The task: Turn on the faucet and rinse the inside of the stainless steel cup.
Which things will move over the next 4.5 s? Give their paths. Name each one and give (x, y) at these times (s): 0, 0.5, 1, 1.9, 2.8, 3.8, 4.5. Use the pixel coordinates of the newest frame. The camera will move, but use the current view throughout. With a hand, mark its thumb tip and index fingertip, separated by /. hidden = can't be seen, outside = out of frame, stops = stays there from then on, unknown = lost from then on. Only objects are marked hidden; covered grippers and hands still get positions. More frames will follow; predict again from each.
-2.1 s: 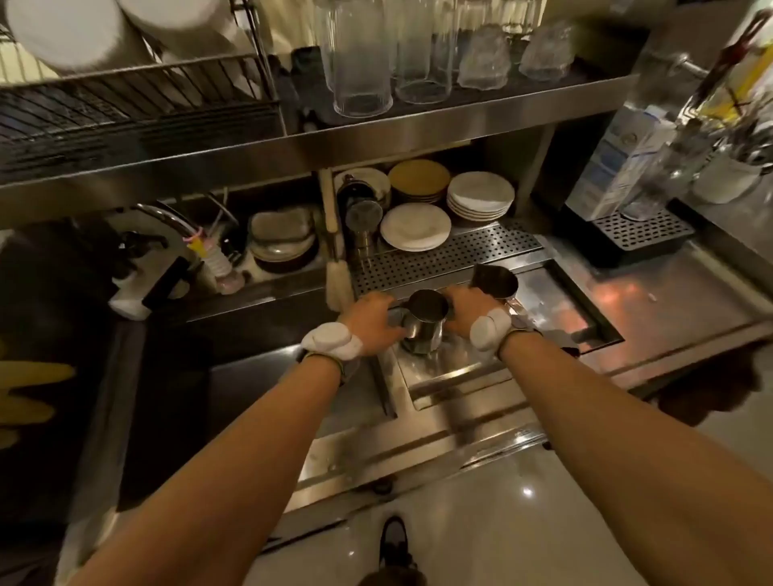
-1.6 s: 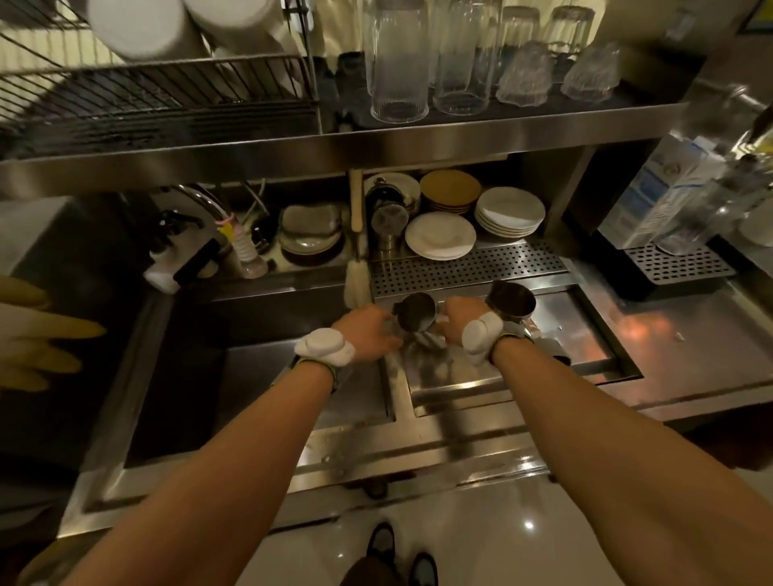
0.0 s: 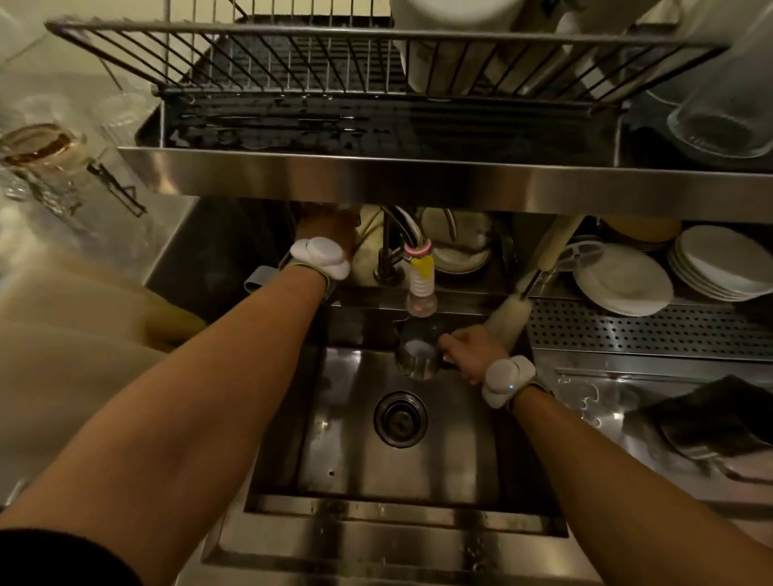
small stainless steel cup with handle: (419, 348) (417, 346) (418, 344) (417, 357) (428, 342) (427, 372) (447, 342)
right hand: (439, 336)/(445, 358) (438, 333)/(442, 356) (440, 333)/(446, 357) (421, 340)/(432, 367) (432, 329)/(443, 351) (436, 353)/(447, 367) (442, 340)/(465, 346)

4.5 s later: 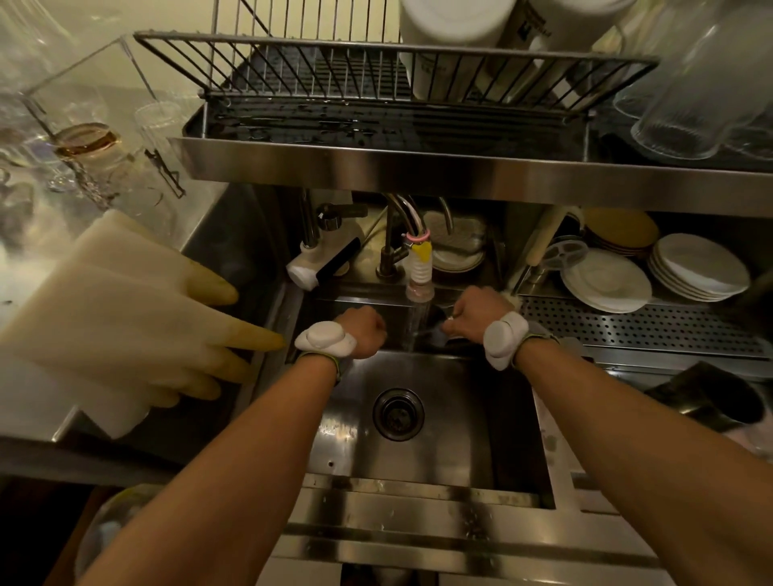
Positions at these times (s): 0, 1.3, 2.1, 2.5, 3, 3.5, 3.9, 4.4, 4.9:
small stainless steel cup with handle: (444, 326) (427, 345) (411, 328) (428, 333) (404, 339) (401, 329) (400, 333) (412, 326) (422, 330)
left hand: (383, 332)/(385, 332) (407, 324)/(406, 350) (409, 336)/(415, 347) (411, 335)/(415, 352) (391, 338)/(393, 351) (389, 326)/(393, 338) (383, 336)/(390, 347) (398, 321)/(401, 338) (406, 325)/(408, 344)
right hand: (440, 325)/(461, 330) (431, 321)/(430, 345) (403, 358)/(412, 369) (440, 353)/(445, 370) (447, 352)/(455, 375) (448, 348)/(455, 374) (449, 352)/(454, 375) stops

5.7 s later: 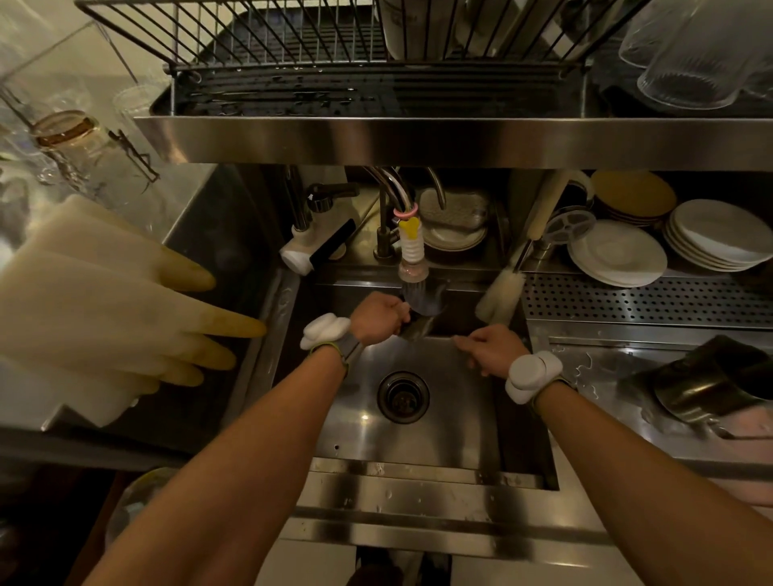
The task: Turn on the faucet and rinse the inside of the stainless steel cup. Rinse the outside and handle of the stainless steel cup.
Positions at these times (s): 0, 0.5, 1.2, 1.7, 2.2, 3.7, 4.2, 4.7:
small stainless steel cup with handle: (422, 309) (379, 302) (359, 287) (352, 273) (406, 313) (415, 315) (442, 306) (453, 298)
left hand: (405, 304)/(405, 323) (386, 298)/(372, 311) (361, 287)/(349, 286) (359, 278)/(348, 280) (397, 306)/(398, 324) (364, 286)/(361, 309) (379, 293)/(380, 308) (376, 294)/(374, 313)
right hand: (454, 334)/(462, 356) (446, 321)/(458, 345) (440, 306)/(451, 334) (439, 303)/(451, 332) (460, 325)/(467, 347) (401, 336)/(427, 293) (430, 339)/(442, 286) (452, 331)/(444, 267)

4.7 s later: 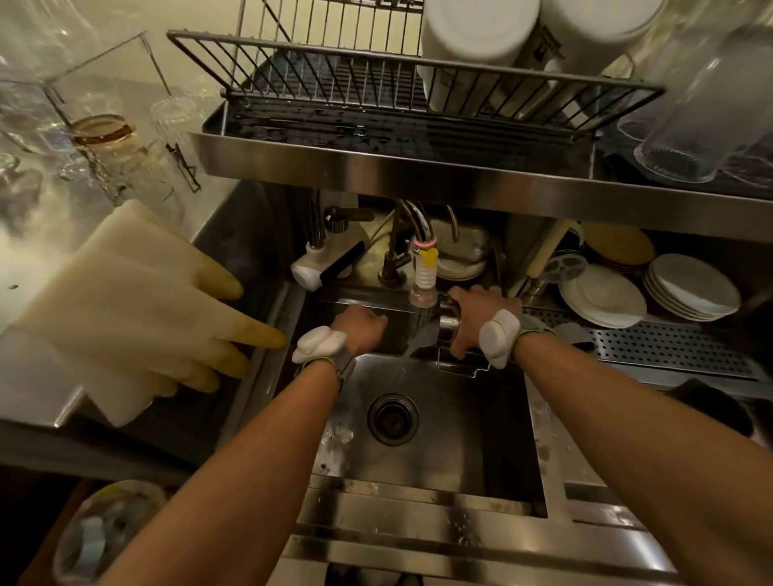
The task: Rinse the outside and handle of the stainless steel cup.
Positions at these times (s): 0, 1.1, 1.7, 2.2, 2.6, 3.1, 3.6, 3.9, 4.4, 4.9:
small stainless steel cup with handle: (455, 325) (418, 344) (416, 338) (416, 323) (427, 317) (411, 331) (415, 317) (405, 330) (393, 326) (376, 319)
left hand: (384, 316)/(379, 333) (405, 359)/(406, 318) (424, 364)/(426, 326) (428, 346)/(408, 300) (428, 355)/(422, 309) (427, 351)/(406, 305) (433, 336)/(415, 296) (422, 349)/(404, 313) (406, 351)/(393, 299) (375, 343)/(377, 300)
right hand: (454, 356)/(448, 295) (418, 366)/(428, 317) (436, 366)/(429, 329) (461, 367)/(460, 347) (460, 367)/(461, 350) (458, 367)/(459, 355) (456, 366)/(457, 355) (454, 366)/(454, 355) (452, 356)/(452, 345) (449, 347)/(453, 340)

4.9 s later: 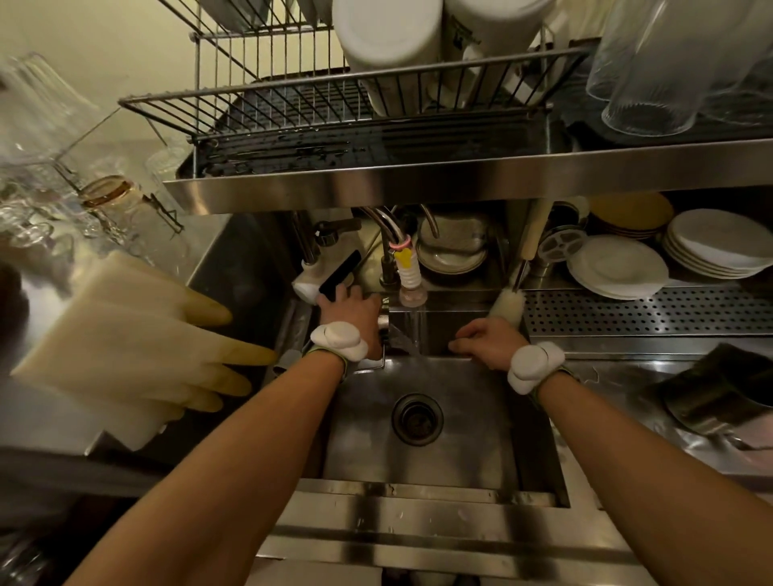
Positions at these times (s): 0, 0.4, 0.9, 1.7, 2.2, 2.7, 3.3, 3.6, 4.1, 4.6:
small stainless steel cup with handle: (374, 324) (372, 315) (409, 333) (418, 342) (429, 338) (412, 336) (420, 334) (444, 329) (454, 324) (446, 321)
left hand: (375, 347)/(373, 305) (377, 328)/(373, 292) (422, 348)/(404, 309) (371, 350)/(377, 329) (379, 350)/(376, 343) (376, 345)/(376, 343) (380, 338)/(377, 339) (389, 345)/(386, 347) stops
right hand: (447, 342)/(454, 335) (445, 342)/(452, 335) (421, 367)/(432, 326) (406, 369)/(420, 323) (411, 359)/(431, 316) (398, 362)/(410, 317) (411, 360)/(420, 317) (437, 333)/(443, 310) (461, 341)/(452, 304) (456, 329)/(439, 299)

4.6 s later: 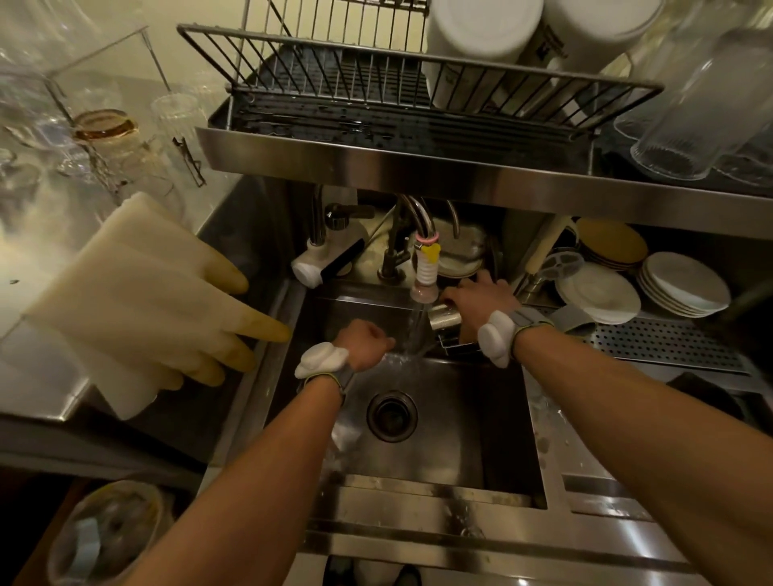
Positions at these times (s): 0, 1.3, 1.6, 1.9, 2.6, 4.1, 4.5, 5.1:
small stainless steel cup with handle: (449, 321) (398, 330) (427, 331) (407, 333) (416, 329) (419, 331) (423, 332) (416, 337)
left hand: (394, 338)/(387, 340) (383, 307)/(393, 328) (366, 319)/(367, 338) (367, 305)/(376, 335) (392, 302)/(393, 319) (391, 311)/(402, 321) (373, 304)/(386, 324) (374, 304)/(387, 328)
right hand: (459, 330)/(444, 299) (408, 323)/(419, 311) (429, 334)/(452, 313) (412, 339)/(430, 314) (417, 340)/(434, 311) (430, 327)/(438, 314) (432, 332)/(443, 316) (424, 339)/(433, 321)

